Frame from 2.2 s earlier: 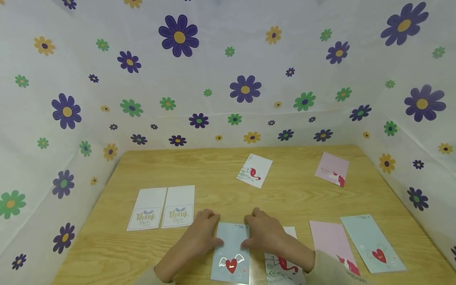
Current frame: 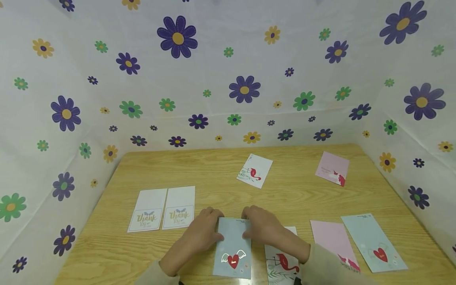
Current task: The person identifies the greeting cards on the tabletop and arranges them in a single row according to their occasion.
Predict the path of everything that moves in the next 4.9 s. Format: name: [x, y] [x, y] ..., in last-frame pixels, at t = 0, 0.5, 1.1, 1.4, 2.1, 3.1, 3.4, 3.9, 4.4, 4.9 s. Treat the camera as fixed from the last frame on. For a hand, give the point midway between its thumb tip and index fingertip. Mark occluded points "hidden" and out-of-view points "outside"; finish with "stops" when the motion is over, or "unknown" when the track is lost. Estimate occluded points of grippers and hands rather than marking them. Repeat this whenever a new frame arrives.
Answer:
light blue card with winged red heart: [233, 247] [234, 228] [232, 210] [227, 204] [219, 201] [215, 202] [213, 203] stops
left hand: [225, 225] [221, 206] [219, 206] [215, 201] [207, 196] [203, 205] stops
right hand: [244, 226] [244, 205] [244, 193] [243, 196] [234, 197] [228, 197] [227, 198] [226, 198] [225, 200] [222, 205]

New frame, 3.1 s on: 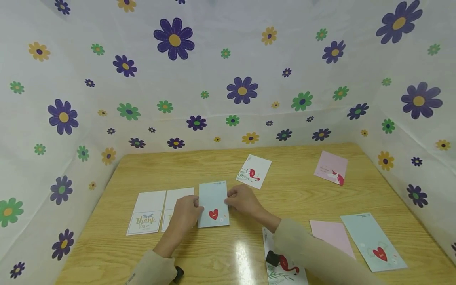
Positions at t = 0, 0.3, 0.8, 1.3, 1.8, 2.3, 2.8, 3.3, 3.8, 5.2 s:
left hand: [202, 207] [201, 207] [201, 207] [203, 206] [203, 205] [202, 206] [202, 206] [202, 206] [204, 200] [227, 194]
right hand: [227, 198] [226, 199] [225, 200] [224, 201] [221, 206] [220, 206] [220, 206] [220, 205] [224, 201] [262, 192]

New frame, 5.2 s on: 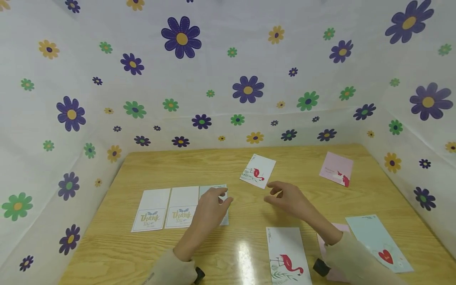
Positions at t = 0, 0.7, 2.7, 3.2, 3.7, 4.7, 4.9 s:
light blue card with winged red heart: [378, 243] [378, 243] [377, 242] [378, 239] [380, 228] [339, 206] [335, 207]
left hand: [232, 193] [258, 193] [305, 202] [310, 202] [314, 203] stops
right hand: [266, 192] [297, 192] [369, 234] [374, 231] [387, 211] [349, 191] [343, 192]

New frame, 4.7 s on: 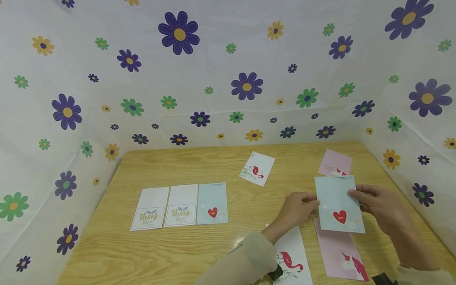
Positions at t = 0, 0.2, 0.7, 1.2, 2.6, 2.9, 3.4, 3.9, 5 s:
light blue card with winged red heart: [338, 203] [335, 204] [320, 200] [306, 200] [271, 207] [267, 209] [263, 209] [261, 208] [260, 206]
left hand: [317, 200] [315, 200] [302, 195] [290, 194] [257, 199] [253, 201] [249, 203] [247, 203] [244, 201]
right hand: [348, 189] [343, 189] [331, 187] [317, 188] [283, 196] [279, 198] [274, 199] [271, 198] [268, 195]

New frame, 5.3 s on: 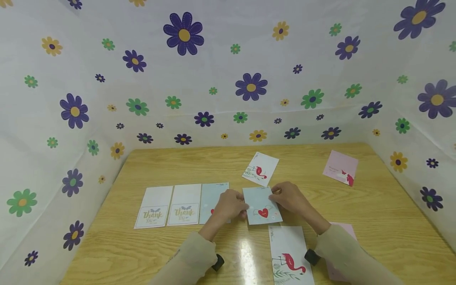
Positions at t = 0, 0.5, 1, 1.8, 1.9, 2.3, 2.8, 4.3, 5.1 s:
light blue card with winged red heart: [261, 205] [257, 203] [252, 200] [249, 200] stops
left hand: [247, 201] [243, 198] [238, 201] stops
right hand: [270, 194] [265, 190] [261, 189] [258, 190] [257, 190] [256, 191] [256, 191] [255, 193] [253, 196]

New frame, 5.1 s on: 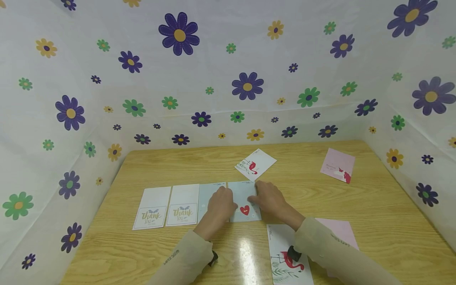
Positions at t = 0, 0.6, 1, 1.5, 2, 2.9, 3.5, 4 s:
left hand: [234, 201] [234, 200] [235, 199] [235, 190] [235, 178] [236, 166] [237, 166] [238, 171]
right hand: [251, 195] [251, 195] [250, 195] [256, 186] [268, 174] [274, 164] [269, 159] [267, 161]

